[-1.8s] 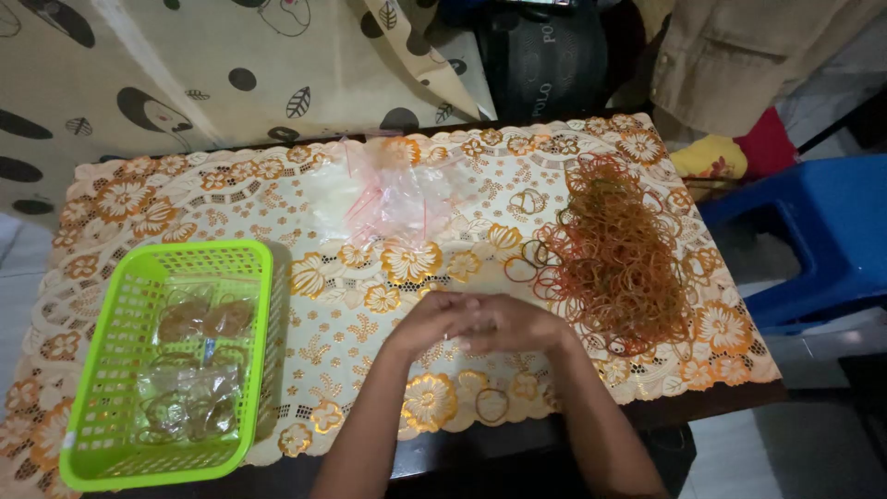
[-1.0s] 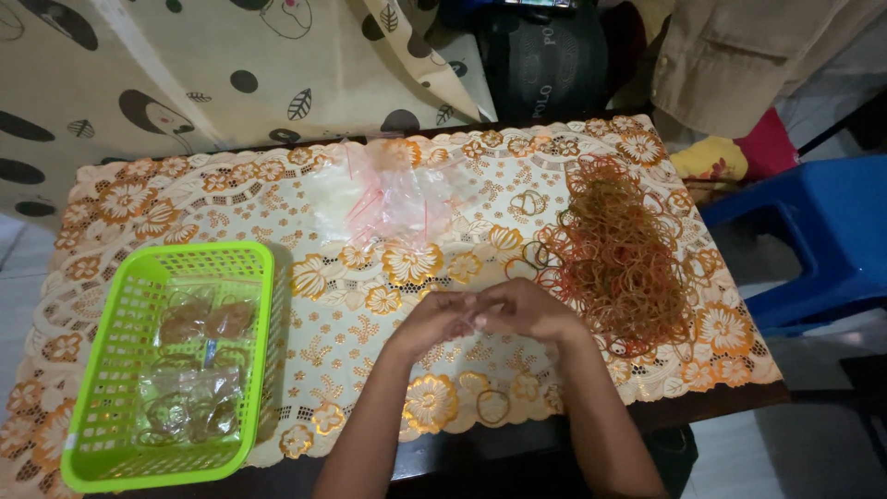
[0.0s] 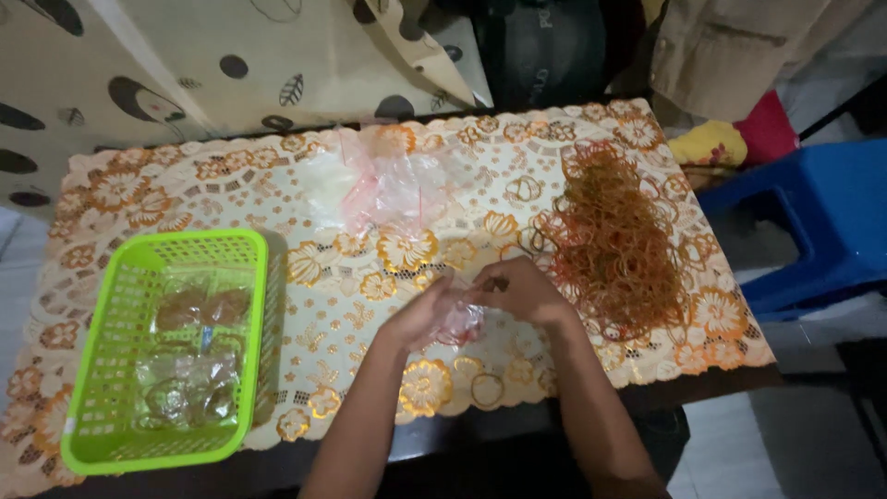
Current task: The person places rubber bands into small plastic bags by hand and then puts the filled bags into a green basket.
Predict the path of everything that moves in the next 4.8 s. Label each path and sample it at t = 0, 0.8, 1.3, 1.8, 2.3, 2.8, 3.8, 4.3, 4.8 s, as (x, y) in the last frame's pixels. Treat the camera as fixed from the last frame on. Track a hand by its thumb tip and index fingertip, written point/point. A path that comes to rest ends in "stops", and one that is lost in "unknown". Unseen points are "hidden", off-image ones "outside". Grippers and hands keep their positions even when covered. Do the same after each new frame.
small clear zip bag: (459, 320) (535, 272) (535, 271) (534, 265) (501, 259) (503, 270) (439, 271) (437, 275) (451, 281)
red rubber band: hidden hidden hidden hidden (538, 242) (531, 252) (473, 252) (466, 284) (500, 262)
left hand: (453, 268)/(479, 303) (519, 232)/(564, 260) (518, 235)/(561, 260) (519, 224)/(567, 248) (474, 230)/(521, 237) (480, 234)/(526, 244) (415, 237)/(464, 248) (408, 236)/(463, 249) (437, 250)/(481, 266)
right hand: (471, 299)/(473, 291) (579, 223)/(582, 210) (584, 211)/(586, 210) (577, 225)/(577, 216) (545, 242)/(547, 232) (537, 245)/(537, 237) (483, 238)/(483, 225) (476, 281)/(470, 283) (503, 264)/(503, 266)

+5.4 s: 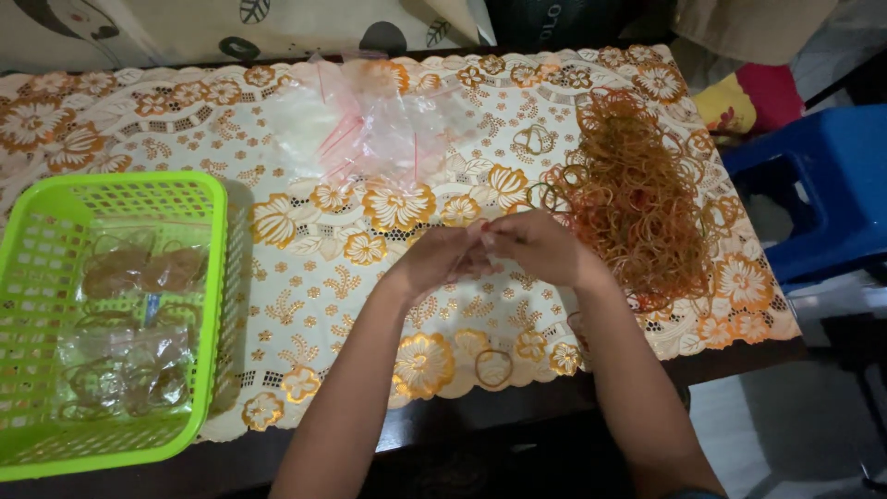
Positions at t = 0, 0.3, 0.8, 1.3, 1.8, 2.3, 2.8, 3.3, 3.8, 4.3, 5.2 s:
left hand: (482, 220)/(495, 254) (488, 235)/(498, 266) (483, 233)/(485, 265) (454, 191)/(503, 225) (455, 199)/(503, 222) (458, 208)/(501, 228) stops
right hand: (494, 243)/(485, 246) (488, 260)/(512, 282) (468, 272)/(483, 286) (553, 201)/(546, 188) (545, 214)/(545, 208) (554, 216)/(547, 205) (554, 219)/(548, 210) (560, 214)/(555, 210) (551, 217)/(546, 211) (550, 215)/(549, 211) (576, 173)/(572, 162)

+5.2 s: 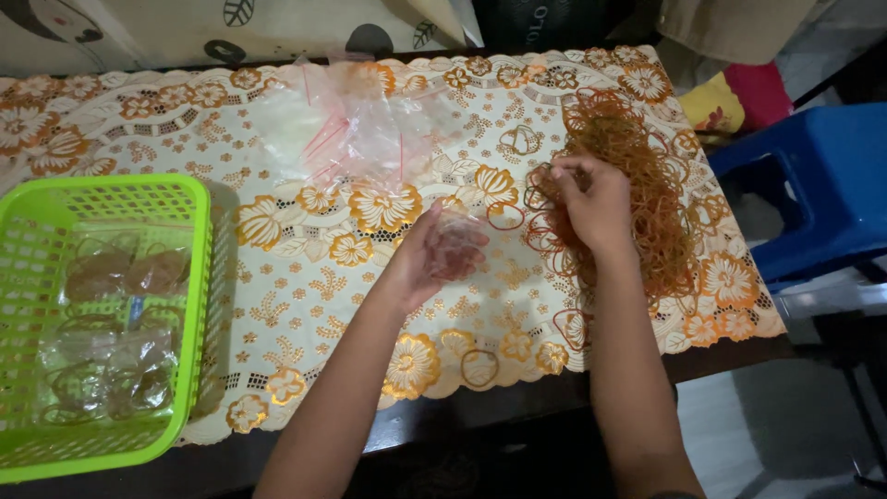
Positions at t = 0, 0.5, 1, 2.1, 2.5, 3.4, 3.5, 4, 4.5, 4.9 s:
small clear zip bag: (456, 245) (456, 243) (458, 245) (434, 234) (420, 228) (427, 236) (422, 231) (440, 247) (456, 245) (469, 255)
red rubber band: (504, 216) (504, 216) (504, 216) (497, 219) (495, 216) (478, 222) (469, 226) (476, 254) (500, 195) hidden
left hand: (439, 205)/(479, 227) (439, 203)/(480, 224) (438, 207)/(478, 228) (411, 192)/(462, 213) (382, 187)/(443, 193) (400, 187)/(462, 196) (389, 187)/(453, 192) (422, 196)/(482, 216) (456, 217)/(485, 222) (471, 238)/(480, 253)
right hand: (557, 174)/(552, 163) (538, 219)/(536, 210) (536, 225)/(532, 211) (498, 235)/(501, 231) (504, 220)/(496, 216) (506, 211)/(487, 185) (497, 218)/(473, 203) (493, 261)/(488, 268) (500, 202)/(501, 208) (470, 227)/(492, 277)

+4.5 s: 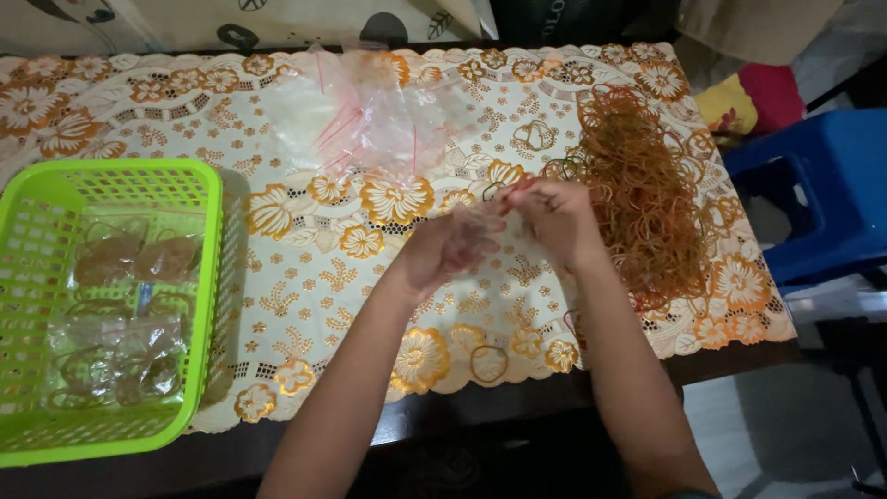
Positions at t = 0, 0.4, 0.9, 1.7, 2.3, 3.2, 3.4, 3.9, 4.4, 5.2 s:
small clear zip bag: (471, 237) (485, 248) (482, 248) (482, 240) (479, 237) (469, 231) (470, 231) (467, 231) (450, 224) (475, 232)
red rubber band: hidden hidden hidden hidden hidden (548, 188) (545, 208) (545, 216) (524, 215) (501, 202)
left hand: (473, 209)/(500, 215) (486, 231)/(495, 247) (488, 223)/(503, 239) (482, 202)/(502, 240) (467, 203)/(500, 218) (450, 198)/(490, 214) (450, 198)/(490, 215) (446, 196)/(486, 213) (421, 191)/(458, 203) (442, 198)/(486, 216)
right hand: (516, 196)/(517, 202) (488, 220)/(507, 271) (488, 245)/(496, 270) (547, 222)/(513, 205) (556, 235)/(551, 221) (554, 202)/(550, 191) (547, 228)/(544, 219) (549, 238)/(546, 233) (530, 234)/(519, 224) (508, 207)/(495, 190)

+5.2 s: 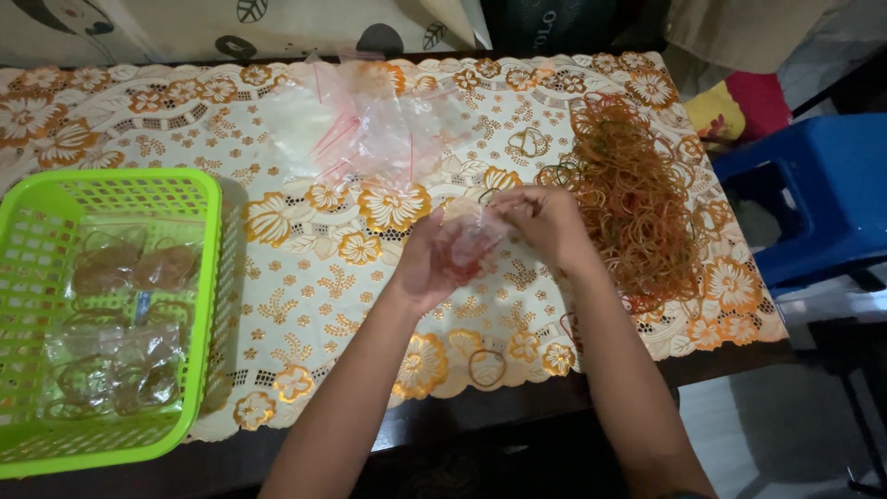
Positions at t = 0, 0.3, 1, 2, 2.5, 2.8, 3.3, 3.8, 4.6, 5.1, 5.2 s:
small clear zip bag: (470, 238) (458, 238) (468, 247) (478, 248) (483, 269) (488, 259) (494, 257) (498, 224) (496, 262) stops
red rubber band: (495, 208) (507, 213) (506, 256) (498, 215) hidden hidden hidden hidden hidden hidden hidden
left hand: (438, 205)/(481, 223) (427, 202)/(475, 216) (452, 193)/(478, 227) (482, 223)/(495, 243) (499, 248)/(513, 248) (492, 242)/(510, 247) (491, 231)/(508, 243) (480, 214)/(503, 230) (471, 214)/(523, 245) stops
right hand: (502, 213)/(489, 197) (520, 206)/(504, 176) (503, 246)/(496, 257) (509, 225)/(502, 237) (474, 283)/(467, 291) (495, 255)/(482, 251) (504, 243)/(494, 238) (527, 198)/(526, 188) (579, 195)/(576, 194) (562, 236)/(568, 222) (565, 231)/(565, 221)

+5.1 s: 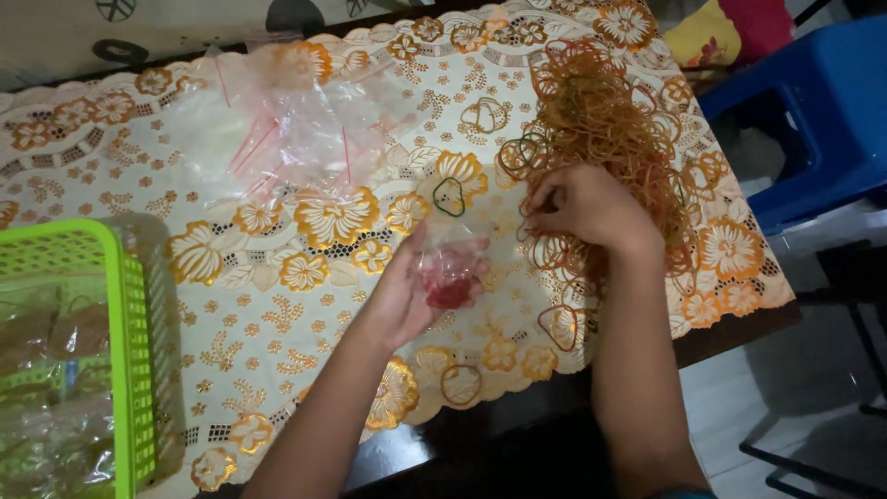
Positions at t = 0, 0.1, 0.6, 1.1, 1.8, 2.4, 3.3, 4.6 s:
small clear zip bag: (450, 266) (451, 267) (433, 257) (399, 260) (374, 266) (397, 274) (421, 276) (425, 285)
red rubber band: (529, 227) (528, 223) (514, 192) (442, 229) (435, 248) (451, 259) (431, 243) hidden
left hand: (420, 223)/(484, 245) (418, 223)/(484, 244) (384, 220)/(461, 224) (337, 220)/(418, 232) (290, 229)/(399, 246) (342, 224)/(442, 246) (417, 243)/(447, 247) (409, 246)/(432, 304)
right hand: (526, 229)/(533, 209) (530, 223)/(530, 209) (522, 205)/(521, 191) (442, 232)/(441, 216) (460, 235)/(434, 230) (468, 267)/(468, 273) (433, 250)/(422, 250) (452, 269)/(429, 262)

